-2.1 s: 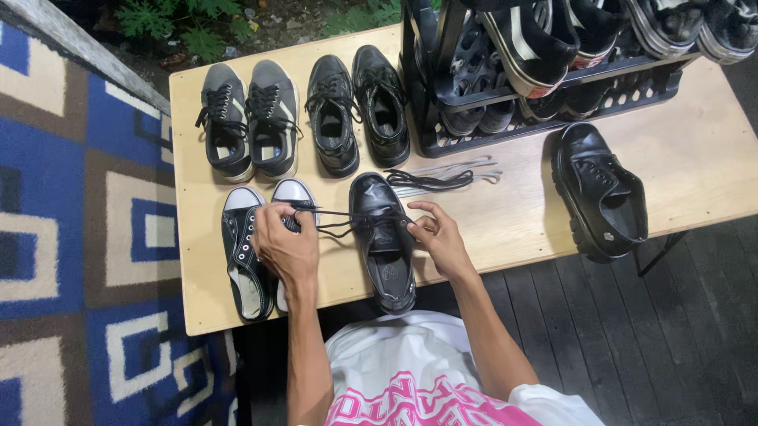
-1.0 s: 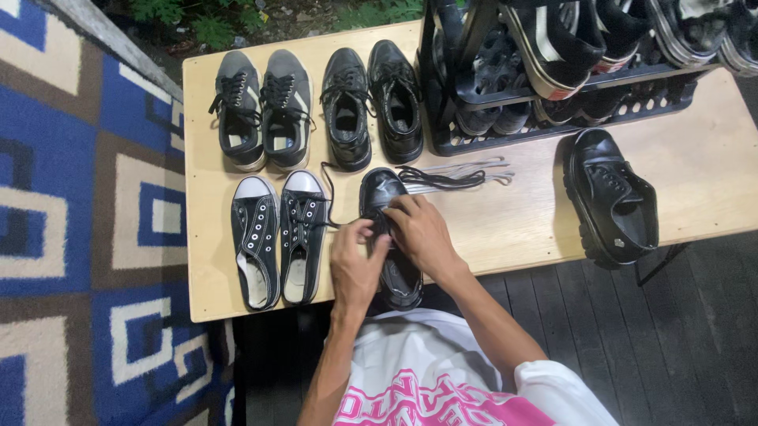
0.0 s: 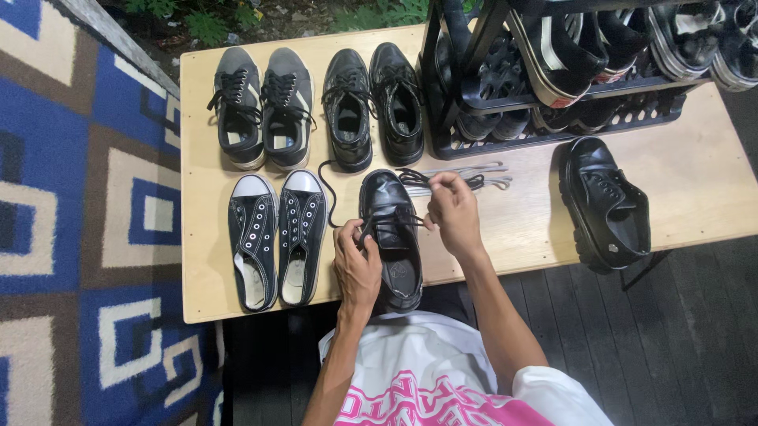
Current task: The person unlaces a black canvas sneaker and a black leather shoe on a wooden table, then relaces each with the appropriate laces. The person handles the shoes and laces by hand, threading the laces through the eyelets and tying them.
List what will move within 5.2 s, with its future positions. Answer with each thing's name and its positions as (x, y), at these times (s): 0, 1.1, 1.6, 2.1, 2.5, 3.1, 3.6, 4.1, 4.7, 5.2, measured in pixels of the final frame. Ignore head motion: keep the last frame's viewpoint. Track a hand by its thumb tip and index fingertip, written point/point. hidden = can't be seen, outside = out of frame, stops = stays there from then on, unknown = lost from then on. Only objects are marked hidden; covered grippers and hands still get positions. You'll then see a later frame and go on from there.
black shoelace: (409, 219) (359, 228) (327, 214) (365, 217) (327, 231) (341, 205) (376, 252) (382, 284) (399, 246) (395, 254)
left hand: (368, 238)/(358, 222) (368, 228)/(362, 222) (251, 229)/(245, 224) (373, 219)/(363, 212) (283, 218)/(298, 226) (354, 217)/(350, 220) (368, 262)/(364, 260) (346, 225)/(341, 227) (374, 233)/(368, 229) (399, 263)/(406, 242)
right hand: (429, 187)/(424, 183) (393, 256)/(391, 239) (379, 263)/(380, 244) (382, 262)/(380, 244) (383, 258)/(382, 244) (385, 258)/(383, 243) (376, 273)/(376, 251) (416, 249)/(404, 238) (412, 250)/(397, 240) (398, 267)/(386, 262)

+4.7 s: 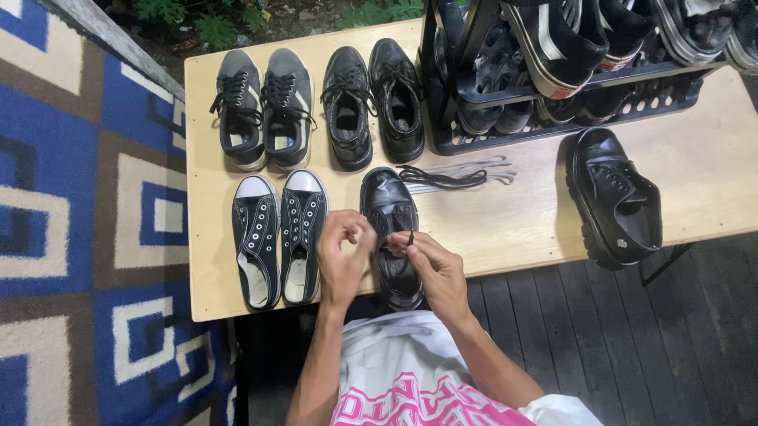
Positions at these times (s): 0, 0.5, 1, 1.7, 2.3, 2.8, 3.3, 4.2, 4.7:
black shoelace: (397, 244) (392, 251) (301, 258) (466, 232) (455, 217) (416, 174) (433, 168) (514, 199) (557, 216)
black shoelace: (443, 179) (443, 179) (443, 179) (443, 179) (443, 179) (443, 179) (432, 167) (521, 203) (560, 219)
left hand: (372, 231)/(366, 228) (394, 262)/(401, 240) (168, 237)/(192, 234) (445, 213)/(452, 211) (439, 182)/(447, 192) (398, 165)/(400, 152) (406, 189)/(400, 163) (539, 193)/(545, 188) (438, 185)/(449, 154)
right hand: (410, 248)/(395, 238) (396, 265)/(384, 260) (444, 292)/(434, 296) (493, 237)/(496, 224) (449, 237)/(452, 212) (432, 183)/(437, 173) (446, 176)/(449, 166) (550, 212)/(566, 198) (410, 318)/(455, 246)

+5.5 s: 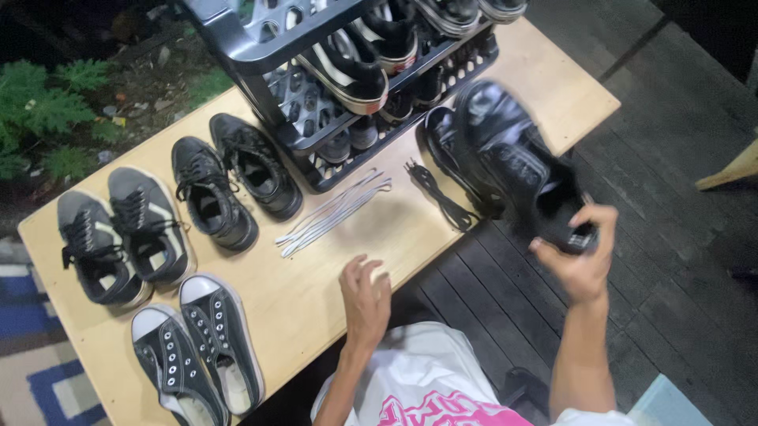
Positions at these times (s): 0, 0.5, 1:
black leather shoe: (523, 166) (525, 129) (501, 142)
left hand: (387, 280)/(380, 264) (393, 300)/(390, 281) (292, 324)/(293, 313)
right hand: (532, 243)/(576, 220) (538, 178)/(564, 156) (524, 186)/(540, 158)

